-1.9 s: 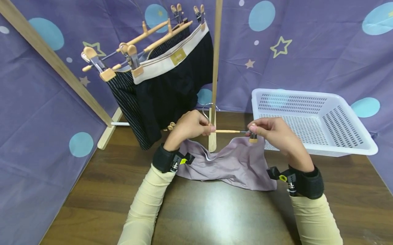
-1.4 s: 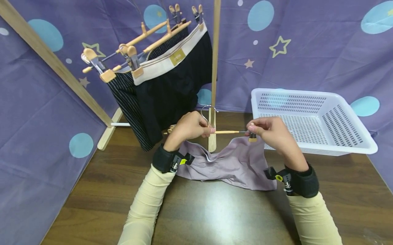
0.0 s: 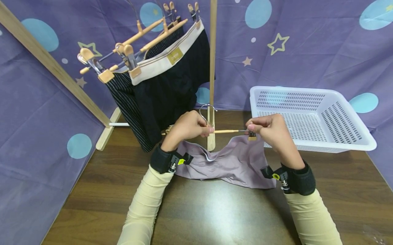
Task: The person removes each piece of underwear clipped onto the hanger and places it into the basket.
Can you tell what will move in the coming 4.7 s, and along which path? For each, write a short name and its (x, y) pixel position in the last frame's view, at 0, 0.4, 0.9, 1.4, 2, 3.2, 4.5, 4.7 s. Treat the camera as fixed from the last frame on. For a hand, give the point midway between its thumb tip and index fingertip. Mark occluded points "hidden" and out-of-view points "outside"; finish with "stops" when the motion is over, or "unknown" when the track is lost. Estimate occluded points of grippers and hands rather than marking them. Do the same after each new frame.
wooden clip hanger: (213, 131) (213, 131) (213, 131) (213, 131) (213, 131) (216, 133) (218, 151) (219, 158)
lilac underwear: (225, 163) (225, 163) (224, 164) (224, 168) (224, 168) (223, 167) (225, 174) (226, 177)
left hand: (206, 133) (206, 133) (206, 133) (206, 133) (206, 133) (208, 135) (214, 155) (217, 161)

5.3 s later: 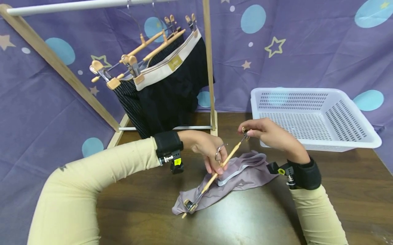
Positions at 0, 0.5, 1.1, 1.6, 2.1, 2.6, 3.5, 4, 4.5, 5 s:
wooden clip hanger: (222, 165) (227, 169) (215, 161) (206, 152) (206, 144) (206, 138) (208, 136) (208, 135) (211, 136) (212, 135)
lilac underwear: (227, 182) (228, 185) (223, 185) (221, 185) (221, 183) (215, 188) (213, 186) stops
left hand: (218, 173) (225, 173) (213, 167) (204, 160) (204, 149) (206, 143) (208, 140) (209, 139) (212, 140) (212, 140)
right hand: (238, 132) (236, 127) (236, 117) (233, 125) (230, 136) (216, 170) (217, 179) (218, 182) (221, 183) (220, 186)

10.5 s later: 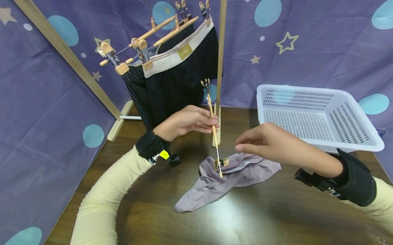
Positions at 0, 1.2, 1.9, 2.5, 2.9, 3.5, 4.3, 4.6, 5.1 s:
lilac underwear: (222, 180) (221, 182) (219, 183) (219, 185) (224, 184) (225, 181) (245, 145) (252, 125) (282, 83)
left hand: (213, 122) (214, 131) (210, 128) (211, 127) (211, 124) (212, 121) stops
right hand: (230, 150) (222, 180) (217, 180) (222, 176) (226, 173) (221, 172) (240, 126) (250, 104) (289, 53)

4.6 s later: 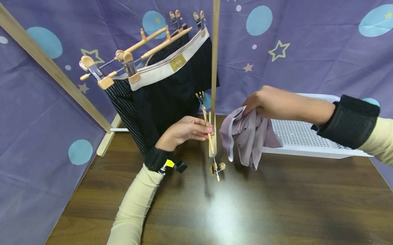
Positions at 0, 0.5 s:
lilac underwear: (249, 135) (277, 91)
right hand: (246, 112) (282, 60)

